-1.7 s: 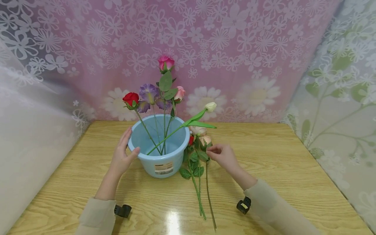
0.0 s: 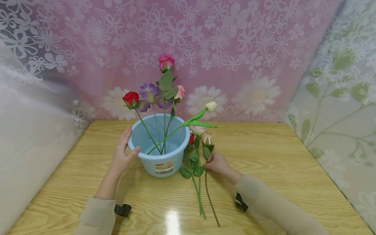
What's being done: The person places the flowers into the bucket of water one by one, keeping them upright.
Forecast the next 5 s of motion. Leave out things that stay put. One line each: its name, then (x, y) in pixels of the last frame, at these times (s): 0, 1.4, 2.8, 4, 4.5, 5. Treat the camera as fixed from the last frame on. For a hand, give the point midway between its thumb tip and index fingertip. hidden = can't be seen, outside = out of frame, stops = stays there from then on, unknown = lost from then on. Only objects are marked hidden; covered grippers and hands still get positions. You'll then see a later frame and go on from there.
peach rose: (207, 165) (216, 155) (242, 109) (194, 103) (183, 110) (179, 121)
right hand: (209, 165) (220, 152) (243, 112) (196, 108) (185, 118) (183, 123)

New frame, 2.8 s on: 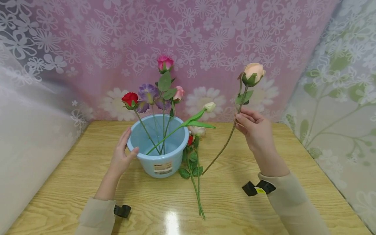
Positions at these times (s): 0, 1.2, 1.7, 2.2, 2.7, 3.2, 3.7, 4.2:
peach rose: (240, 110) (193, 104) (182, 110) (178, 121) stops
right hand: (241, 112) (194, 108) (184, 118) (182, 123) (193, 127) (206, 134) (209, 142) (209, 149)

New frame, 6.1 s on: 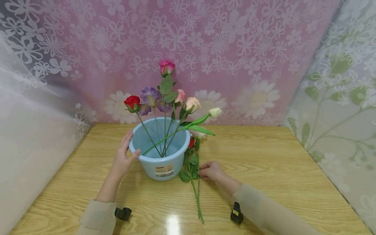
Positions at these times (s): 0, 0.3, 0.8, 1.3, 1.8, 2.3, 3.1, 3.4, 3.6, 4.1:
large cream-white rose: (199, 164) (199, 164) (201, 163) (207, 158) (217, 149) (230, 134) (229, 107) (215, 93) (205, 87) (182, 74)
right hand: (203, 170) (202, 172) (206, 170) (211, 165) (220, 159) (231, 148) (226, 127) (214, 117) (203, 112) (180, 102)

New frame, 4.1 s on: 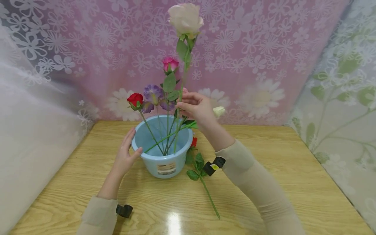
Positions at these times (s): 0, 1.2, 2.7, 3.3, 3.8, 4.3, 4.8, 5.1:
large cream-white rose: (186, 72) (155, 104) (147, 116) stops
right hand: (183, 100) (164, 130) (202, 144) (205, 155) (206, 164) (206, 172) (205, 177) (205, 178)

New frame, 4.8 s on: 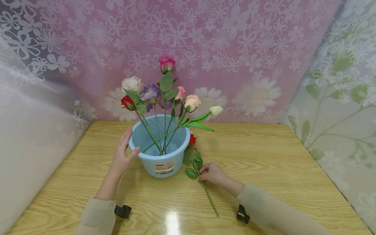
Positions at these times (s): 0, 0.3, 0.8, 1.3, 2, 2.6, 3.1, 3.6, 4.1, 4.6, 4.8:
large open red rose: (196, 167) (196, 167) (196, 166) (203, 163) (214, 154) (226, 142) (232, 126) (227, 115) (203, 96) (182, 82) (174, 89)
right hand: (203, 176) (202, 176) (203, 175) (207, 169) (218, 159) (229, 149) (234, 140) (227, 134) (202, 119) (179, 107) (175, 110)

